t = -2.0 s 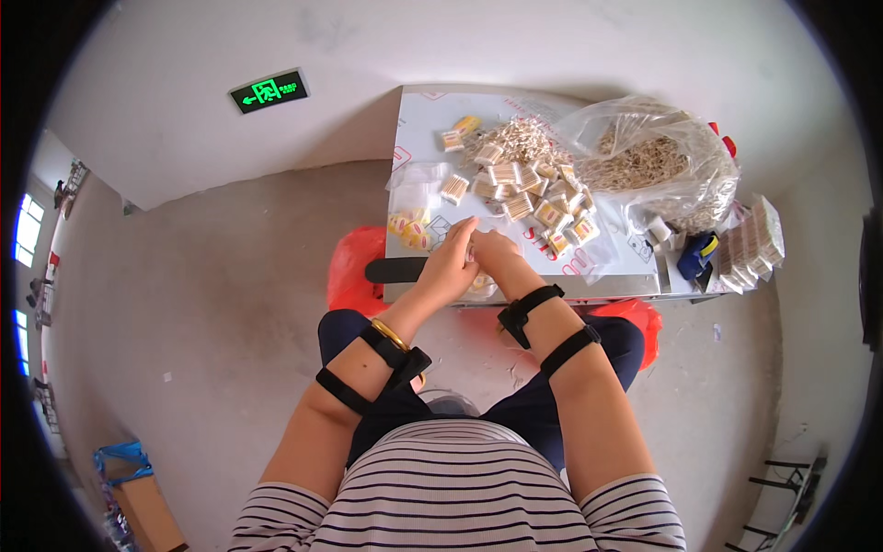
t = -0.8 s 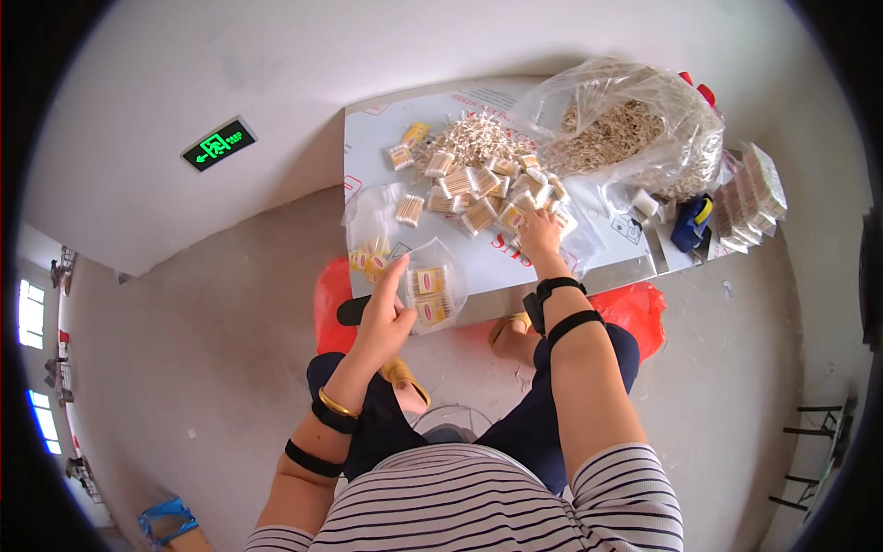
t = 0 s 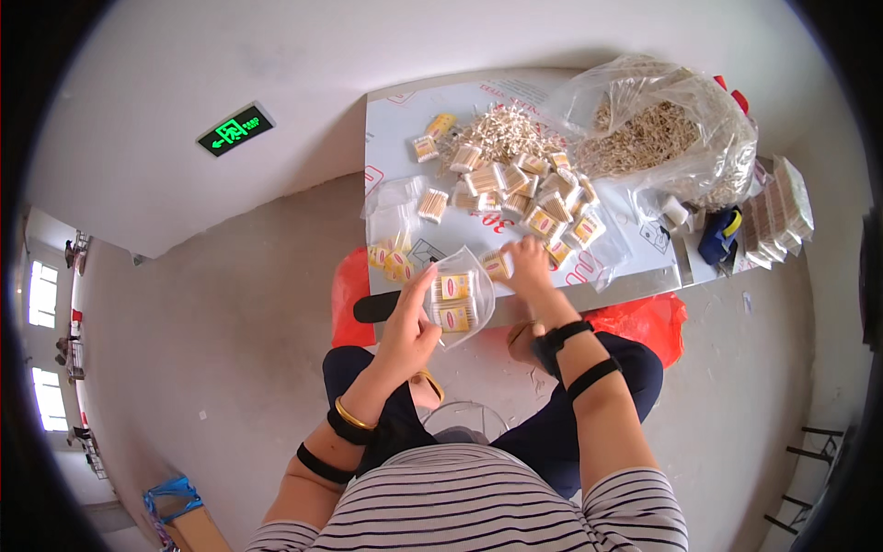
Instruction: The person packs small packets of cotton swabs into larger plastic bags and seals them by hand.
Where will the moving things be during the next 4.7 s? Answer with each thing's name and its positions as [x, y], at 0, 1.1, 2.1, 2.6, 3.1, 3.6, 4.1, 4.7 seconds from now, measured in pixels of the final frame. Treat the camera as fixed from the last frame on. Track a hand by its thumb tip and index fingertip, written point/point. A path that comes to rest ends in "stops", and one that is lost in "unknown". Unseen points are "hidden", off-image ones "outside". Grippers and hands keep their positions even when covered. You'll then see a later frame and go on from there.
large clear plastic bag of swab packets: [457, 297] [460, 299] [460, 299] [468, 316] [458, 321] [458, 313] [456, 304] [445, 305]
small cotton swab packet: [497, 265] [498, 266] [494, 218] [456, 293] hidden hidden hidden hidden
small cotton swab packet: [542, 222] [526, 264] [512, 219] [448, 308] hidden hidden hidden hidden
left hand: [429, 325]/[433, 269] [431, 325]/[434, 272] [437, 322]/[434, 269] [451, 314]/[438, 263] [448, 313]/[433, 260] [450, 313]/[434, 257] [436, 310]/[431, 256] [410, 331]/[413, 271]
right hand: [504, 271]/[509, 249] [524, 252]/[535, 240] [511, 221]/[509, 208] [460, 302]/[471, 288] [450, 288]/[454, 262] [470, 298]/[460, 267] [465, 311]/[458, 304] [579, 233]/[595, 239]

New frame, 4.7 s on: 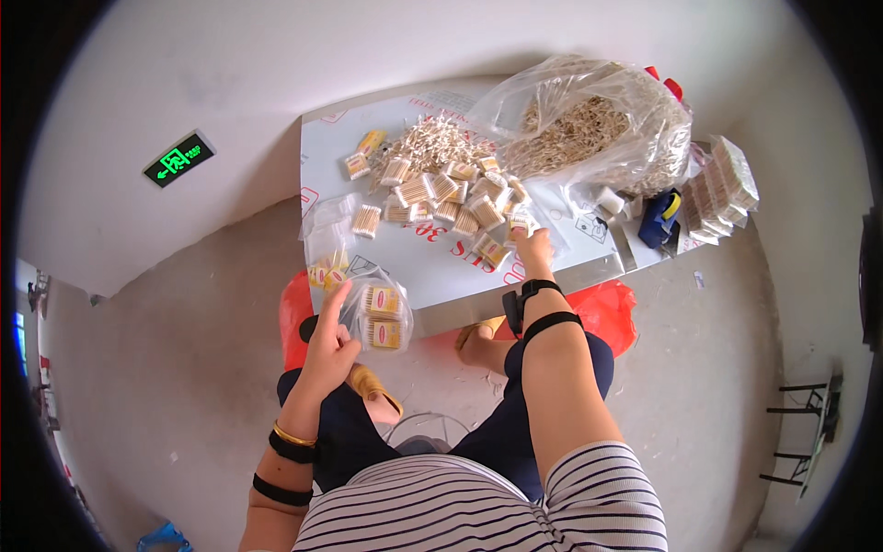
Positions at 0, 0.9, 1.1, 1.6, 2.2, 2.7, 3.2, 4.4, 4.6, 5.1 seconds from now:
large clear plastic bag of swab packets: [381, 313] [396, 314] [397, 323] [388, 323] [388, 328] [387, 335] [385, 331] [371, 319] stops
small cotton swab packet: [521, 221] [431, 272] [391, 314] [379, 294] [385, 298] [381, 308] [385, 296] hidden hidden hidden
small cotton swab packet: [490, 251] [413, 263] [387, 304] hidden hidden hidden hidden hidden hidden hidden
small cotton swab packet: hidden hidden [444, 237] [444, 237] [444, 237] [444, 237] [444, 237] [454, 225] [451, 251] [428, 275]
left hand: [350, 343]/[346, 284] [374, 334]/[365, 280] [382, 332]/[371, 276] [382, 323]/[359, 271] [384, 324]/[362, 271] [385, 328]/[362, 274] [378, 324]/[362, 267] [342, 351]/[340, 287] stops
right hand: [513, 231]/[531, 235] [429, 282]/[426, 263] [399, 319]/[410, 307] [379, 289]/[377, 273] [397, 299]/[385, 270] [403, 318]/[394, 285] [403, 308]/[399, 282] [449, 238]/[466, 217] [449, 264]/[461, 242] [456, 261]/[465, 237]

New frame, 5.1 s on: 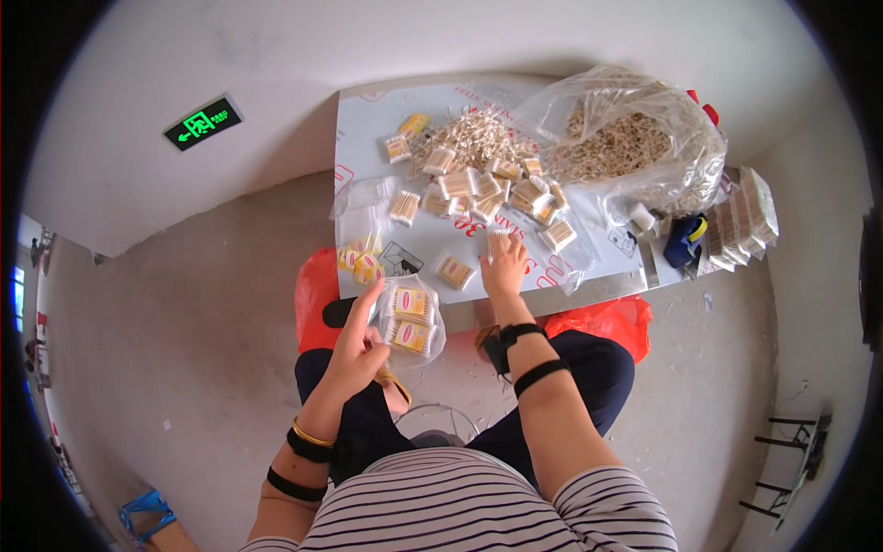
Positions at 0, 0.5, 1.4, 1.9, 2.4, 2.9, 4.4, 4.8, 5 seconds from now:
large clear plastic bag of swab packets: [410, 319] [408, 319] [406, 320] [410, 319] [411, 332] [404, 324] [370, 324] [402, 303] [422, 286]
small cotton swab packet: [455, 272] [455, 272] [450, 274] [435, 266] [389, 314] [394, 303] hidden hidden hidden
small cotton swab packet: [499, 243] [499, 247] [468, 264] [450, 266] [386, 319] [391, 311] hidden hidden hidden
left hand: [378, 350]/[380, 285] [378, 351]/[378, 287] [380, 351]/[377, 287] [392, 344]/[380, 281] [402, 336]/[381, 278] [400, 332]/[378, 276] [384, 313]/[388, 314] [332, 317]/[337, 317] [346, 311]/[351, 308]
right hand: [483, 260]/[494, 237] [504, 255]/[494, 235] [466, 269]/[475, 257] [469, 248]/[477, 239] [406, 305]/[417, 291] [410, 298]/[421, 274] [379, 295]/[384, 315] [327, 314]/[330, 319] [339, 309]/[347, 312]

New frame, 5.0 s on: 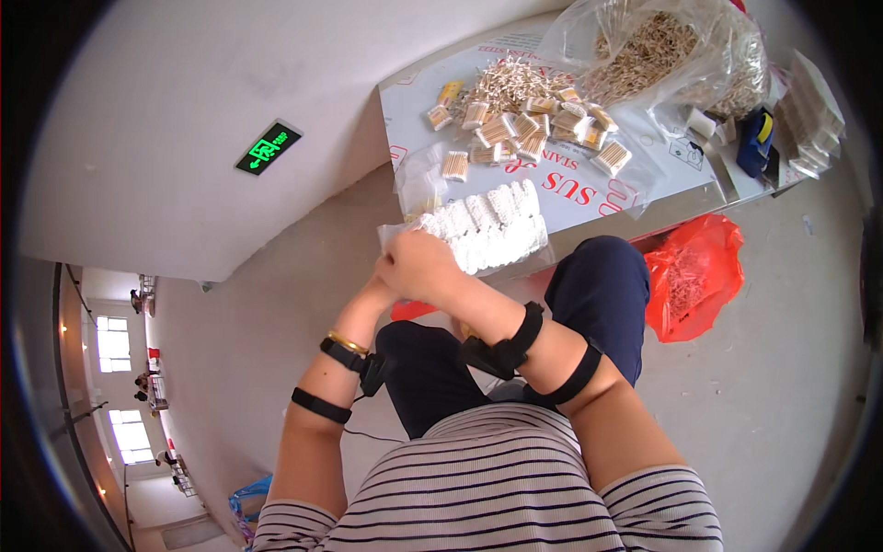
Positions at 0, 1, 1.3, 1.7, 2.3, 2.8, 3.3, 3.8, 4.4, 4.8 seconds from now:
large clear plastic bag of swab packets: [476, 232] [498, 255] [504, 255] [507, 256] [507, 255] [505, 254] [504, 251] [425, 234] [346, 303] [339, 314]
left hand: [415, 269]/[421, 266] [469, 273]/[460, 263] [460, 269]/[458, 269] [464, 259]/[465, 264] [457, 264]/[462, 266] [467, 272]/[465, 264] [463, 264]/[468, 259] [332, 280]/[341, 253] [245, 367]/[244, 330] [243, 380]/[235, 346]
right hand: [386, 260]/[399, 263] [533, 205]/[533, 183] [559, 201]/[559, 195] [546, 211]/[546, 209] [566, 206]/[558, 210] [552, 217]/[551, 212] [549, 216]/[550, 214] [535, 195]/[516, 168] [503, 251]/[489, 163] [499, 262]/[487, 158]

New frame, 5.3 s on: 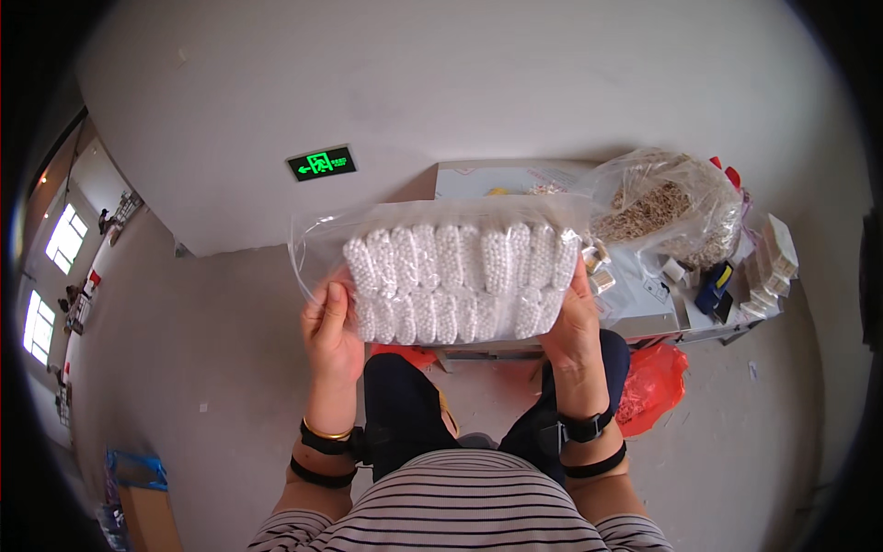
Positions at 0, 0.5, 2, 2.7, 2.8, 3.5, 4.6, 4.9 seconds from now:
large clear plastic bag of swab packets: [448, 279] [439, 280] [453, 286] [459, 276] [459, 275] [454, 270] [470, 284] [443, 292]
left hand: [329, 290]/[348, 270] [326, 291]/[347, 271] [335, 297]/[353, 274] [336, 291]/[358, 269] [334, 291]/[357, 269] [319, 273]/[348, 255] [352, 277]/[382, 268] [369, 272]/[387, 266]
right hand: [552, 277]/[552, 231] [566, 270]/[536, 235] [494, 293]/[539, 237] [482, 291]/[555, 223] [482, 291]/[556, 223] [462, 331]/[445, 301] [412, 350]/[397, 312] [488, 291]/[483, 260]

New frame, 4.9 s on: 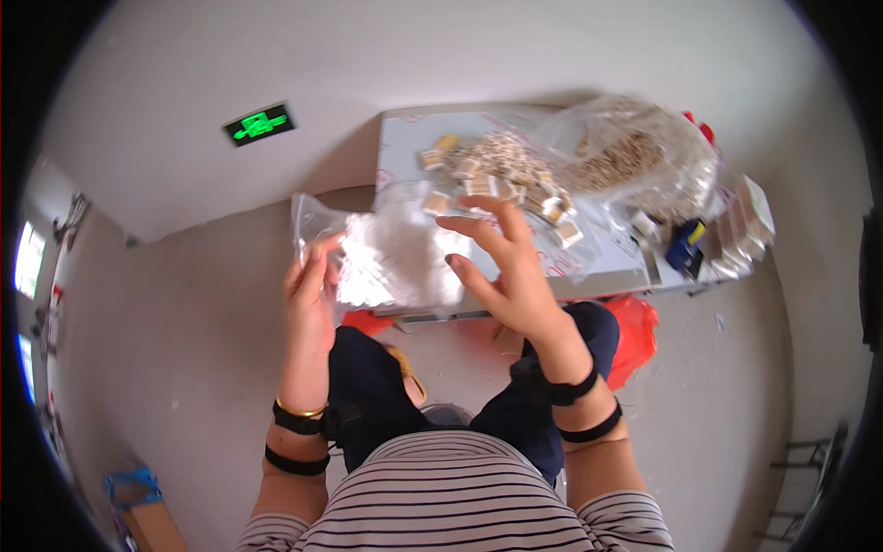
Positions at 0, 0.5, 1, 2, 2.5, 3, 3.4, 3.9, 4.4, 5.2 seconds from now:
large clear plastic bag of swab packets: [400, 255] [429, 278] [445, 275] [458, 278] [460, 276] [460, 276] [460, 276] [460, 276] [460, 276] [475, 278]
small cotton swab packet: hidden hidden hidden [498, 208] [483, 196] [467, 216] [456, 221] [439, 225] [467, 255] [464, 257]
small cotton swab packet: hidden hidden hidden [513, 204] [511, 205] [540, 208] [510, 238] [471, 254] [496, 273] [469, 262]
left hand: [315, 247]/[335, 238] [412, 249]/[417, 248] [469, 262]/[472, 258] [490, 267]/[481, 248] [482, 241]/[475, 185] [443, 219]/[446, 207] [431, 224]/[432, 206] [426, 223]/[439, 223] [467, 274]/[465, 245] [449, 267]/[443, 230]
right hand: [457, 262]/[449, 226] [530, 259]/[534, 246] [498, 214]/[501, 195] [501, 211]/[511, 202] [512, 213]/[504, 202] [553, 222]/[536, 213] [526, 238]/[511, 234] [481, 258]/[479, 242] [493, 265]/[495, 256] [455, 244]/[469, 241]

